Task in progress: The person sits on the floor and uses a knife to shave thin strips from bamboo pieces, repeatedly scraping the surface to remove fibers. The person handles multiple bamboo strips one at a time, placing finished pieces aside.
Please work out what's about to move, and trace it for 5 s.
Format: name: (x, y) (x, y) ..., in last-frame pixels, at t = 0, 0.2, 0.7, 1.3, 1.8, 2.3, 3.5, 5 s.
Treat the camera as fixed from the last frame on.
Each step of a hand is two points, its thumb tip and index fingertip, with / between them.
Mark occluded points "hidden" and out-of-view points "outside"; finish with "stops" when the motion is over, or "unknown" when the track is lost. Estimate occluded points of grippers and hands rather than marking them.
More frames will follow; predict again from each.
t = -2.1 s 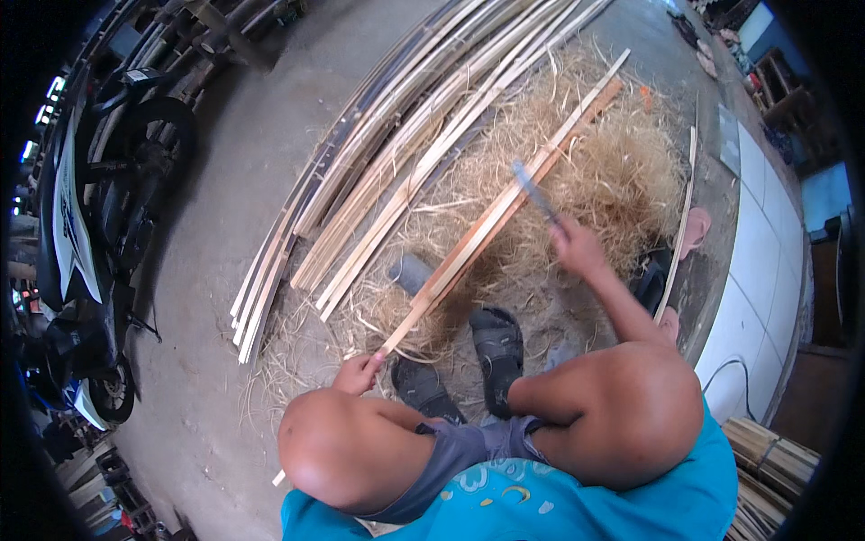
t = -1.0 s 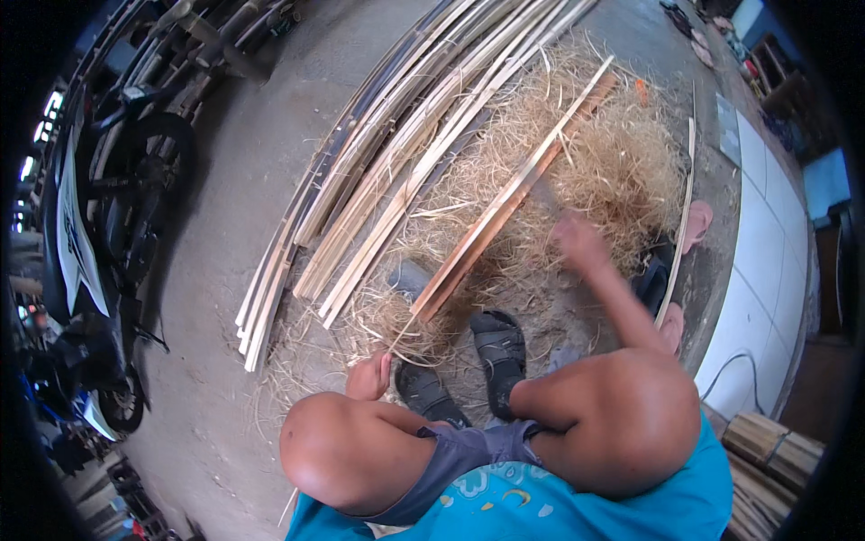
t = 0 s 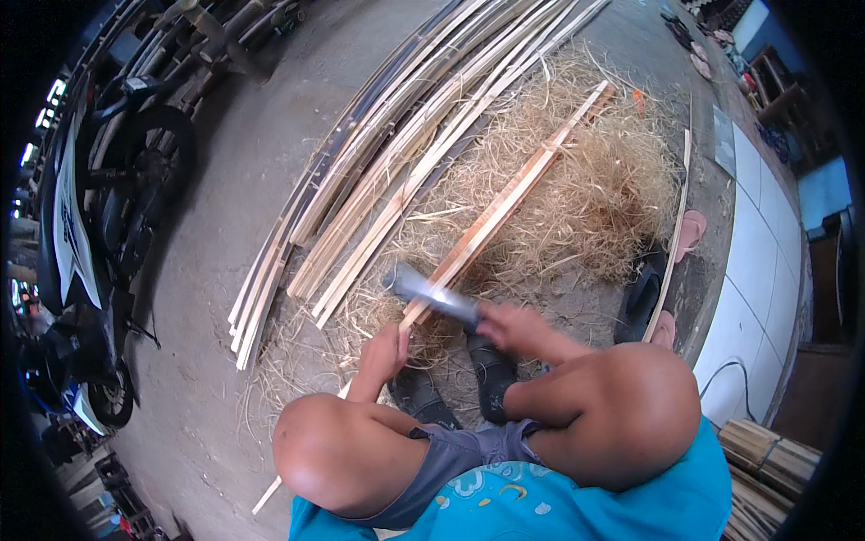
knife with black handle: (443, 300) (591, 195) (578, 182) (514, 221) (474, 261) (439, 318) (441, 315) (509, 236)
thin bamboo strip: (426, 303) (443, 300) (428, 302) (418, 313) (414, 321) (409, 326) (410, 323) (400, 343)
left hand: (404, 335)/(394, 340) (397, 342)/(392, 352) (395, 342)/(397, 363) (384, 354)/(386, 375) (395, 342)/(398, 359) (410, 332)/(400, 338) (414, 329)/(406, 333) (392, 341)/(393, 363)
right hand: (501, 301)/(501, 288) (576, 237)/(578, 231) (553, 232)/(555, 224) (533, 270)/(534, 251) (526, 265)/(526, 246) (497, 311)/(498, 295) (503, 312)/(501, 297) (528, 278)/(530, 258)

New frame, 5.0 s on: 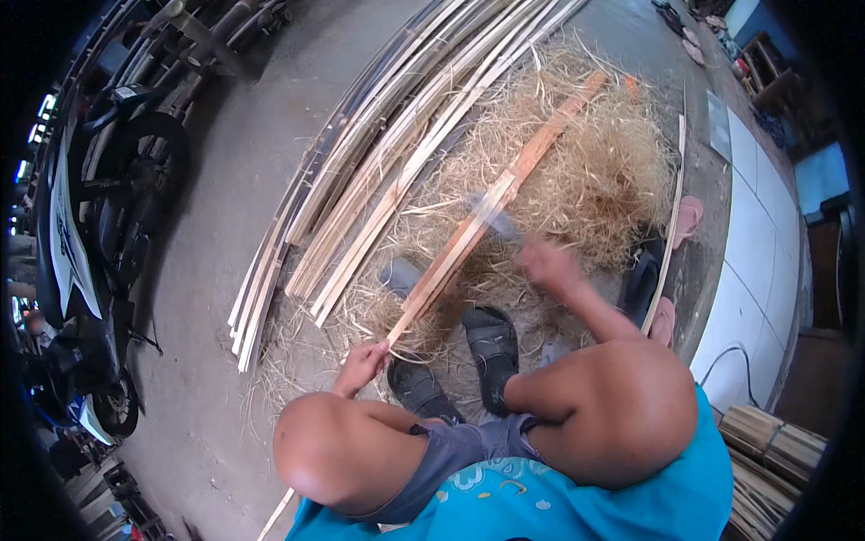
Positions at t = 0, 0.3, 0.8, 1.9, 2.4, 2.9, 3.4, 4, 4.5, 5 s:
knife with black handle: (501, 223) (523, 203) (500, 216) (475, 258) (475, 257) (477, 257) (549, 195) (436, 295) (542, 194) (493, 235)
thin bamboo strip: (395, 335) (393, 334) (375, 349) (366, 344) (368, 335) (368, 335) (394, 332) (385, 341) (377, 353) (384, 346)
left hand: (388, 334)/(391, 356) (389, 341)/(392, 359) (383, 347)/(386, 363) (383, 322)/(377, 315) (369, 325)/(366, 324) (392, 322)/(385, 320) (407, 321)/(403, 333) (396, 323)/(402, 343) (378, 337)/(387, 354) (391, 329)/(393, 349)
right hand: (522, 264)/(523, 245) (534, 242)/(538, 233) (532, 246)/(533, 230) (503, 287)/(504, 267) (504, 286)/(505, 266) (503, 288)/(504, 267) (542, 241)/(548, 223) (490, 303)/(489, 283) (544, 238)/(547, 223) (505, 278)/(507, 261)

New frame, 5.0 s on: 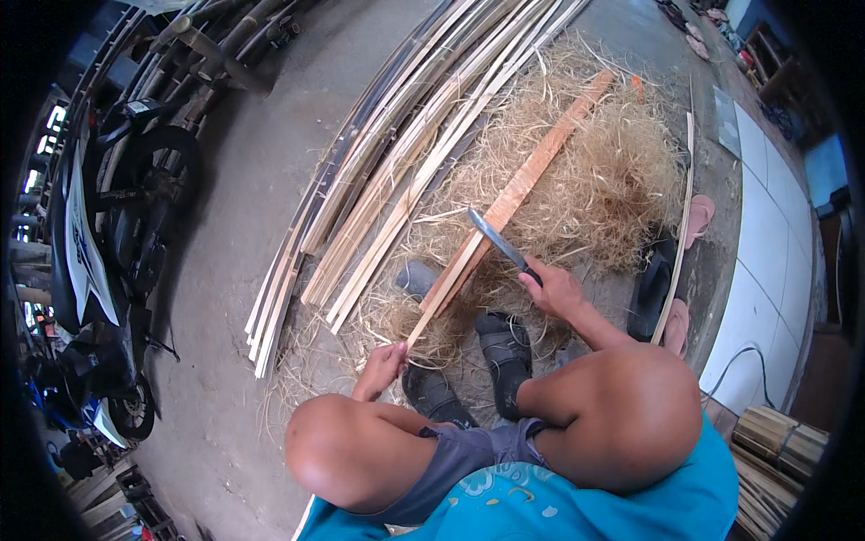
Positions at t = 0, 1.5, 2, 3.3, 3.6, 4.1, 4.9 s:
knife with black handle: (503, 245) (509, 263) (494, 330) (463, 303) (456, 311) (490, 211) (505, 229)
thin bamboo strip: (396, 357) (360, 421) stops
long tapered bamboo strip: (412, 193) (434, 114) (554, 111) (531, 170) stops
left hand: (406, 341)/(408, 360) (377, 173)/(375, 178) (515, 167)/(509, 178) (538, 171)/(522, 167) (536, 172)/(520, 169) (534, 169)/(527, 171) (525, 174)/(525, 182)
right hand: (516, 287)/(517, 270) (519, 301)/(524, 285) (491, 344)/(479, 323) (510, 332)/(509, 325) (508, 336)/(505, 317) (516, 279)/(513, 276) (492, 357)/(487, 345)

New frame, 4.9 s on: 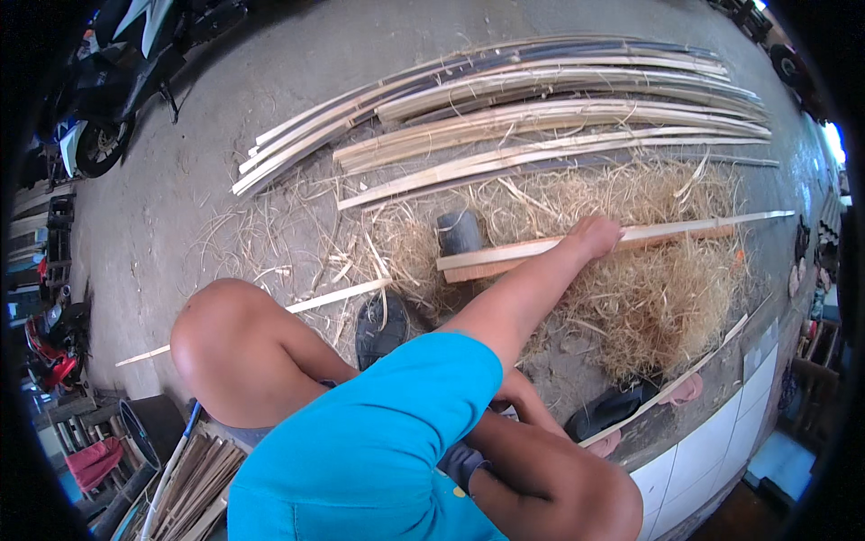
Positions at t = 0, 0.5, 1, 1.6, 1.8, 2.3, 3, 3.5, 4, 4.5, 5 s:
knife with black handle: (565, 258) (562, 273) (640, 274) (470, 277) (616, 265) (536, 267) (674, 291) (568, 253) (606, 263) (636, 275) (576, 256)
long tapered bamboo strip: (622, 234) (527, 247) (545, 245) (559, 240) (562, 240) (560, 237) (548, 243) (548, 232) (544, 245) (520, 249) (521, 240)
left hand: (618, 233)/(609, 237) (430, 258)/(414, 263) (417, 266)/(410, 276) (422, 264)/(411, 283) (428, 266)/(422, 282) (436, 263)/(431, 278) (416, 274)/(405, 281) (416, 278)/(401, 295) (365, 294)/(351, 312) (369, 287)/(360, 288) (408, 270)/(393, 285)
right hand: (466, 355)/(468, 339) (536, 327)/(551, 309) (605, 308)/(611, 302) (560, 303)/(567, 296) (575, 302)/(587, 293) (549, 314)/(558, 299) (648, 311)/(646, 311) (570, 299)/(580, 287) (600, 309)/(610, 296) (610, 306)/(612, 302) (579, 305)/(582, 297)

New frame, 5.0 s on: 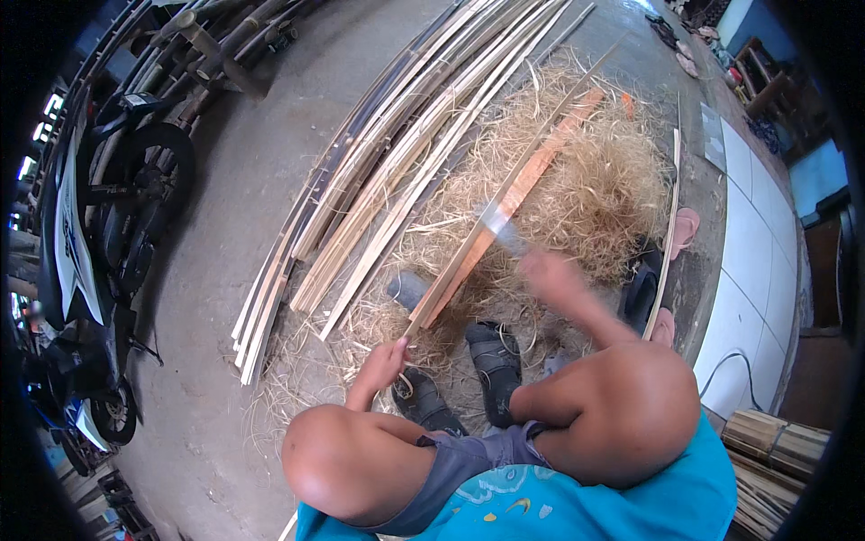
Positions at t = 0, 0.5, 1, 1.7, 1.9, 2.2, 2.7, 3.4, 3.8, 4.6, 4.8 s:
knife with black handle: (504, 231) (442, 312) (540, 202) (498, 247) (568, 180) (518, 231) (450, 290) (539, 202) (549, 195) (525, 222) (515, 226)
long tapered bamboo strip: (459, 257) (455, 269) (452, 280) (452, 283) (444, 280) (448, 288) (442, 289) (440, 296) (438, 306) (431, 313) (428, 316)
left hand: (402, 342)/(402, 361) (396, 360)/(397, 380) (376, 382)/(375, 397) (403, 357)/(396, 363) (398, 353)/(398, 364) (401, 351)/(404, 369) (393, 354)/(395, 372) (401, 345)/(405, 362) (395, 365)/(387, 371) (393, 356)/(395, 380) (393, 359)/(394, 380)
right hand: (536, 261)/(537, 253) (501, 297)/(499, 283) (551, 240)/(553, 232) (533, 274)/(532, 269) (569, 226)/(570, 224) (518, 286)/(520, 271) (510, 285)/(508, 267) (556, 234)/(560, 228) (552, 237)/(556, 233) (527, 266)/(532, 253) (543, 250)/(544, 236)

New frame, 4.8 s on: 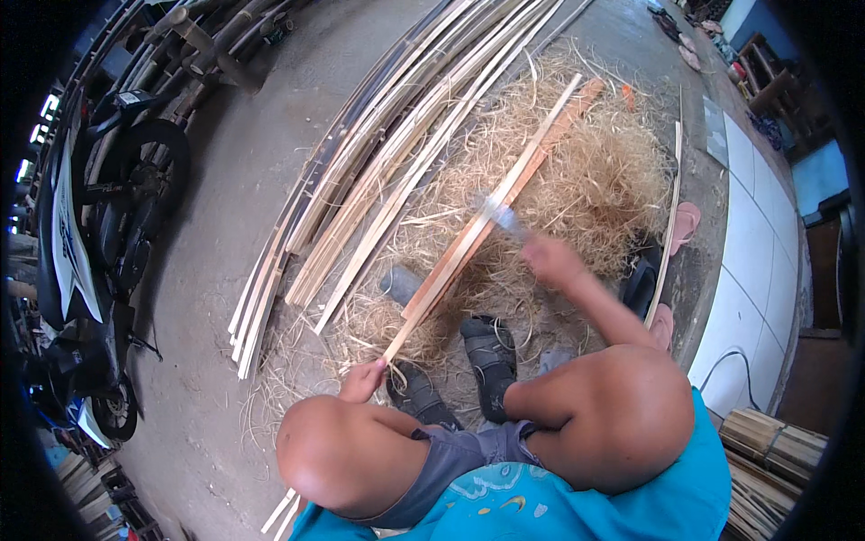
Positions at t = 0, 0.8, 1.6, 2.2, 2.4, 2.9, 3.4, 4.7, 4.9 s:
knife with black handle: (507, 220) (430, 319) (596, 187) (528, 197) (436, 292) (469, 257) (502, 233) (437, 316) (480, 254)
long tapered bamboo strip: (420, 311) (411, 330) (406, 333) (398, 340) (399, 349) (392, 355) stops
left hand: (385, 355)/(387, 376) (402, 337)/(404, 362) (381, 361)/(384, 375) (399, 338)/(401, 352) (397, 351)/(402, 371) (390, 356)/(394, 373) (383, 354)/(385, 364) (391, 338)/(396, 362) (396, 337)/(398, 358)
right hand: (535, 245)/(536, 230) (490, 306)/(490, 288) (571, 218)/(575, 214) (548, 233)/(553, 223) (494, 298)/(495, 283) (494, 296)/(492, 274) (539, 255)/(538, 242) (492, 307)/(489, 288) (500, 292)/(497, 272)

